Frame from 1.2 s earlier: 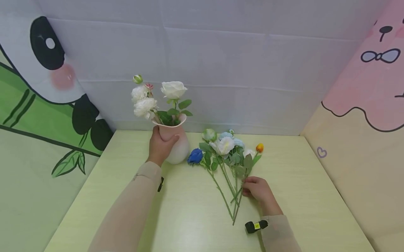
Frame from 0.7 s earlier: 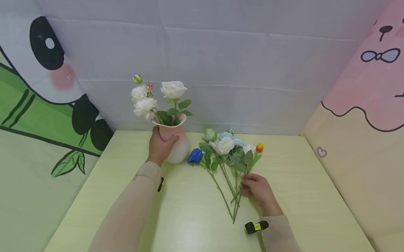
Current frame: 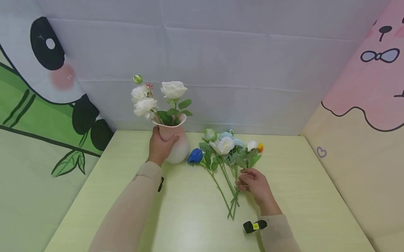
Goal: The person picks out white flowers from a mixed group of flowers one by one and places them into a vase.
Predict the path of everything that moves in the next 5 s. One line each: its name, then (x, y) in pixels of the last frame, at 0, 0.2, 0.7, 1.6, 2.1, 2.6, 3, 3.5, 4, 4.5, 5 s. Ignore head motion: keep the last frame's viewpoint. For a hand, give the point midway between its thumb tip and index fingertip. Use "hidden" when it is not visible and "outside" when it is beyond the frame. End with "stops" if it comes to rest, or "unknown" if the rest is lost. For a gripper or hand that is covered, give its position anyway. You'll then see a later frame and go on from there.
small white rose: (252, 147) (250, 145) (241, 137) (230, 131) (232, 128) (234, 117) (232, 108) (237, 97) (237, 84) (244, 77) (247, 72)
right hand: (235, 173) (233, 172) (226, 168) (215, 161) (215, 155) (211, 146) (208, 137) (205, 124) (202, 112) (203, 102) (205, 96)

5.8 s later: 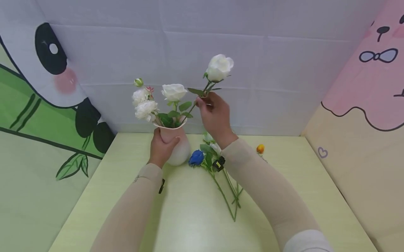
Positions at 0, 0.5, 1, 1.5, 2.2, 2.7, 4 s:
small white rose: (218, 69) (202, 77) (182, 88) (196, 94) (178, 116) stops
right hand: (193, 99) (184, 106) (175, 115) (178, 119) (183, 123) (187, 124) (219, 135)

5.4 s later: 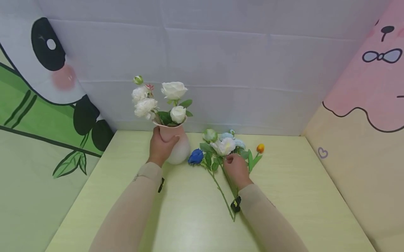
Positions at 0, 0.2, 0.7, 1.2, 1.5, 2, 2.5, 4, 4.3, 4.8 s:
large white iris: (223, 146) (223, 146) (223, 147) (223, 147) (223, 147) (223, 145) (224, 140) (214, 127) (215, 125) (210, 113)
right hand: (219, 160) (218, 161) (220, 166) (219, 162) (221, 161) (220, 159) (220, 154) (210, 144) (208, 142) (200, 132)

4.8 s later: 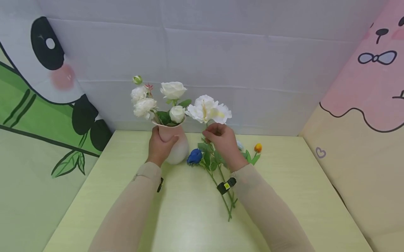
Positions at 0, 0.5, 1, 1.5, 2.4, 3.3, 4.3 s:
large white iris: (209, 111) (194, 110) (185, 100) (179, 94) (182, 82) (165, 90) (151, 105)
right hand: (199, 132) (190, 125) (179, 118) (172, 112) (166, 97) (158, 106) (159, 116)

